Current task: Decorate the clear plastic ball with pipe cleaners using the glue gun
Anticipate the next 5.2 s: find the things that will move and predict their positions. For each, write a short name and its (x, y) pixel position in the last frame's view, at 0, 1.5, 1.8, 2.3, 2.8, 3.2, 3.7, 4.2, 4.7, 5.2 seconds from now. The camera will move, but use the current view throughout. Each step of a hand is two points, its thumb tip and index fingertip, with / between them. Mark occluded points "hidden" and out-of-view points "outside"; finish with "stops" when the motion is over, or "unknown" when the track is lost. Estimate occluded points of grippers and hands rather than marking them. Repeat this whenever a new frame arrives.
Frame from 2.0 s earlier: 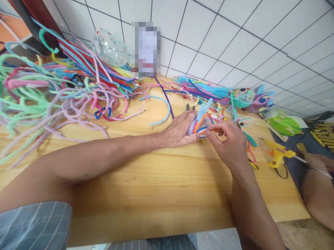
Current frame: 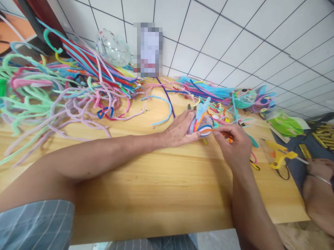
clear plastic ball decorated with pipe cleaners: (202, 124) (201, 124) (201, 125) (202, 124) (201, 125) (200, 125) (199, 126) (196, 126) stops
left hand: (205, 136)/(200, 119) (205, 135)/(201, 117) (205, 136)/(201, 117) (205, 137)/(200, 118) (203, 137)/(198, 118) (202, 137)/(196, 120) (200, 110)/(196, 107) (205, 125)/(213, 111) (199, 132)/(204, 124) (203, 134)/(206, 123)
right hand: (214, 131)/(215, 131) (212, 132)/(209, 132) (212, 132)/(209, 133) (211, 132)/(209, 133) (212, 132)/(209, 133) (212, 132)/(209, 133) (211, 133)/(207, 133) (210, 132)/(206, 133) (210, 133)/(205, 133) (212, 132)/(208, 133)

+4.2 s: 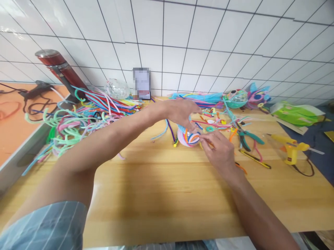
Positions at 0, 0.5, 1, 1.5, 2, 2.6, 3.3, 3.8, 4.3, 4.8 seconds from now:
clear plastic ball decorated with pipe cleaners: (188, 134) (188, 136) (189, 135) (195, 131) (190, 133) stops
left hand: (194, 132)/(201, 118) (193, 139)/(198, 130) (195, 140)/(199, 129) (202, 141)/(196, 124) (198, 143)/(190, 125) (199, 142)/(190, 125) (199, 142)/(190, 124) (198, 142)/(190, 124) stops
right hand: (201, 138)/(198, 139) (201, 138)/(198, 139) (203, 137)/(199, 138) (206, 137)/(202, 135) (202, 140)/(197, 138) (199, 141)/(195, 140) stops

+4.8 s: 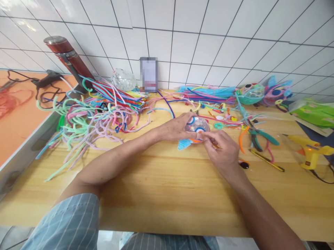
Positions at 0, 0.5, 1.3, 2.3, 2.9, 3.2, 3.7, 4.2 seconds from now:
left hand: (203, 137)/(198, 119) (200, 132)/(199, 119) (199, 130)/(195, 117) (202, 130)/(194, 117) (201, 129)/(195, 116) (200, 129)/(197, 114) (200, 131)/(196, 117) (200, 134)/(198, 118)

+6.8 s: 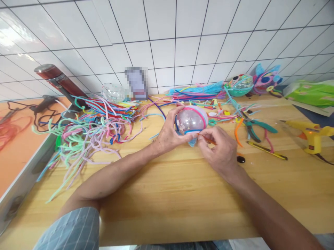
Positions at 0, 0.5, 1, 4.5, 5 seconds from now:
clear plastic ball decorated with pipe cleaners: (191, 122) (191, 122) (192, 123) (175, 106) (180, 108)
teal-handled pliers: (252, 126) (252, 126) (252, 126) hidden (243, 159)
long orange pipe cleaner: hidden hidden hidden (248, 112) (271, 116)
left hand: (198, 136)/(185, 106) (200, 137)/(184, 105) (199, 138)/(185, 106) (184, 109)/(166, 98) (188, 112)/(170, 102)

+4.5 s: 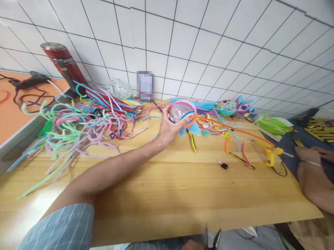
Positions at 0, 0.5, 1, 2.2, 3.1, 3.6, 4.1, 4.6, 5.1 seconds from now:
clear plastic ball decorated with pipe cleaners: (182, 114) (185, 116) (191, 121) (197, 129) (191, 126) (194, 130) (197, 137) (197, 139) (197, 140)
teal-handled pliers: hidden (232, 162) (212, 145) (207, 145) (234, 143) (231, 149) (239, 151) stops
long orange pipe cleaner: (234, 128) (248, 133) (256, 159) (257, 179) (270, 194) stops
left hand: (190, 117)/(174, 105) (193, 121)/(176, 109) (201, 131)/(182, 111) (206, 144)/(187, 119) (200, 134)/(184, 119) (200, 134)/(188, 122) (203, 142)/(192, 130) stops

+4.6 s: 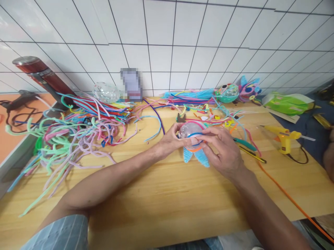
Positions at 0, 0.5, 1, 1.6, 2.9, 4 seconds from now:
left hand: (200, 140)/(189, 128) (198, 140)/(188, 128) (200, 141)/(190, 129) (197, 140)/(193, 132) (196, 145)/(194, 132) (198, 145)/(196, 132)
right hand: (202, 143)/(195, 138) (202, 144)/(198, 137) (201, 145)/(198, 140) (203, 144)/(201, 139) (202, 144)/(198, 141) (202, 145)/(200, 143)

